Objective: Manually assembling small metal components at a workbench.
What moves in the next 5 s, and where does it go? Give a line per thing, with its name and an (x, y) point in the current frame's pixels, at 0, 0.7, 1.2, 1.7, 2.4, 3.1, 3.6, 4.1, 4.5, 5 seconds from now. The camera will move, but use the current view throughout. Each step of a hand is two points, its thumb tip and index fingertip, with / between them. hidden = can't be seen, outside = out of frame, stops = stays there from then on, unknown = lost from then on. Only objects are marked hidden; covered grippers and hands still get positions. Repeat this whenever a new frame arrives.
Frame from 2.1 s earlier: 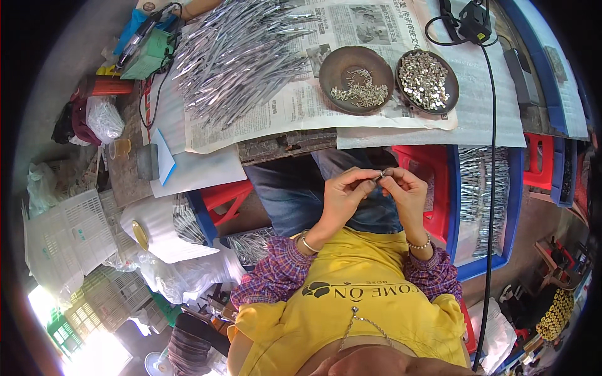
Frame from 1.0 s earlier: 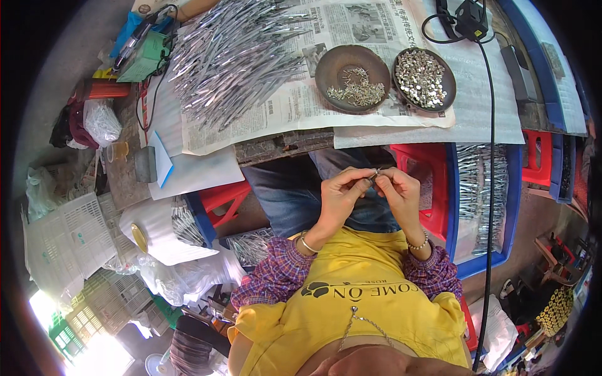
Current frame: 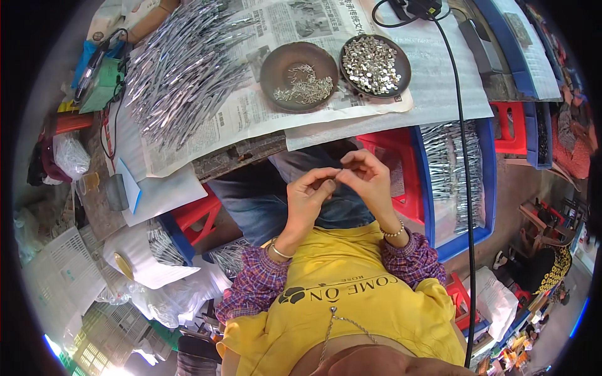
thin silver metal strip: (335, 177) (335, 172) (336, 172) (334, 171) (331, 170) hidden hidden (281, 169) (166, 184) (218, 185)
right hand: (343, 172)/(346, 163) (379, 146)/(376, 169) (373, 152)/(372, 166) (355, 174)/(356, 162) (344, 178)/(342, 175) (337, 187)/(339, 180) (341, 181)/(339, 180) (342, 189)/(337, 182) (344, 199)/(338, 185) (334, 201)/(330, 189)

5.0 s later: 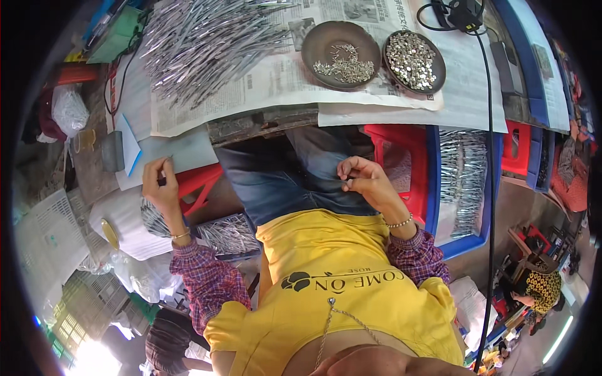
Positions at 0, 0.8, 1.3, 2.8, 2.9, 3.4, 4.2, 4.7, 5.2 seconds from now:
thin silver metal strip: (230, 154) (341, 171) (340, 175) (342, 179) (341, 179) (337, 172) (445, 206) hidden hidden
left hand: (167, 160)/(166, 159) (333, 179)/(337, 168) (334, 181)/(338, 171) (337, 183)/(341, 174) (337, 183)/(341, 174) (332, 182)/(331, 167) (335, 183)/(337, 174) (336, 185)/(341, 178) (228, 126)/(230, 116)
right hand: (349, 187)/(347, 174) (346, 176)/(346, 169) (344, 175)/(346, 170) (347, 174)/(347, 183) (346, 173)/(347, 185) (343, 177)/(340, 173) (456, 212)/(451, 209) (445, 211)/(445, 205) (450, 201)/(452, 192)

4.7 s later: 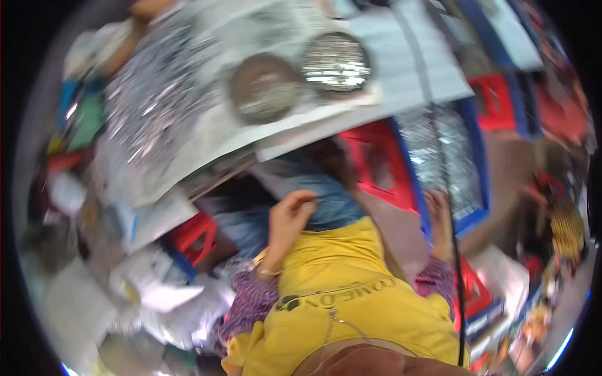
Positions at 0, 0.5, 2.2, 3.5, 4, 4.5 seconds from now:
left hand: (311, 204)/(313, 196) (196, 180)/(194, 171) (278, 101)/(281, 92) (267, 124)/(265, 124) (295, 170)/(295, 164) (306, 178)/(304, 174)
right hand: (440, 194)/(438, 188) (440, 184)/(440, 173) (330, 190)/(316, 187) (336, 180)/(325, 173) (332, 184)/(322, 174) (328, 190)/(319, 176)

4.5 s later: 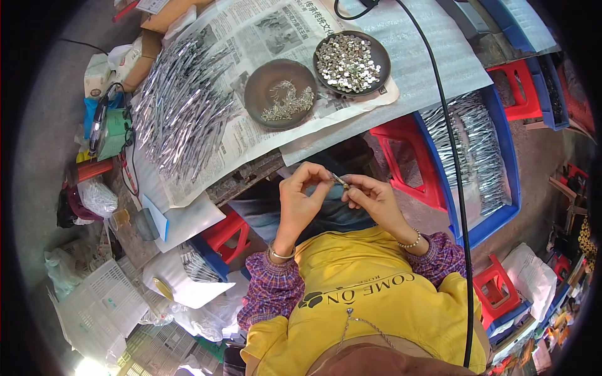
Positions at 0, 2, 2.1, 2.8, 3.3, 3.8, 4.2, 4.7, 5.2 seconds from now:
thin silver metal strip: (341, 182) (331, 190) (328, 189) (312, 193) (313, 183) (322, 179) (323, 180) (326, 179) (331, 174)
left hand: (328, 181)/(325, 177) (324, 187)/(322, 179) (321, 185)/(321, 180) (304, 184)/(303, 179) (312, 183)/(311, 181) (319, 186)/(316, 179) (322, 189)/(319, 180) (324, 189)/(321, 178) (328, 185)/(327, 170)
right hand: (350, 192)/(342, 179) (343, 200)/(331, 194) (339, 199)/(327, 193) (362, 181)/(354, 173) (372, 154)/(371, 145) (382, 118)/(374, 99) (365, 104)/(359, 93) (368, 100)/(367, 89) (346, 182)/(344, 175)

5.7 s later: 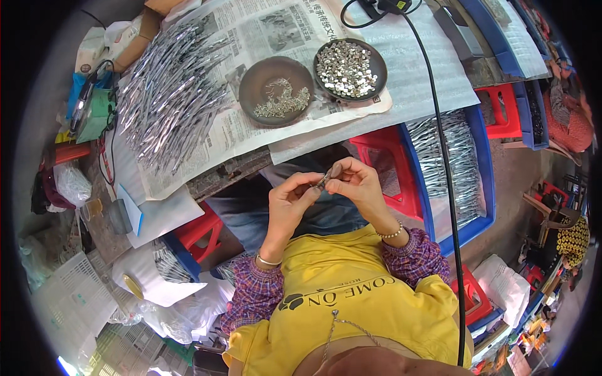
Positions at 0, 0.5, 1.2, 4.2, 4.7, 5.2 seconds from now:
right hand: (330, 184)/(332, 173) (329, 185)/(328, 171) (332, 177)/(327, 174) outside (537, 332)/(533, 314) (495, 284)/(514, 259)

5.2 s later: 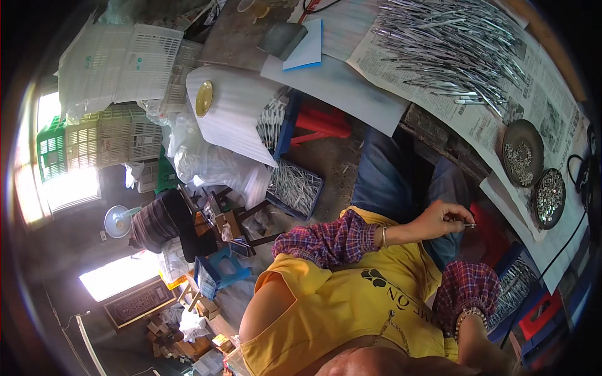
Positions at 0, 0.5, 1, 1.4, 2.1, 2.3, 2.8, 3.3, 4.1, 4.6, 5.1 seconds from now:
thin silver metal strip: (468, 226) (448, 176) hidden hidden (457, 215) (459, 220) (459, 227) (479, 316) (477, 302) hidden hidden
left hand: (460, 227)/(469, 221) (434, 176)/(443, 168) (383, 105)/(383, 102) (347, 101)/(348, 98) (448, 217)/(457, 209) (449, 221)/(458, 215) (444, 226)/(455, 219) (439, 230)/(446, 233) (440, 228)/(444, 231) stops

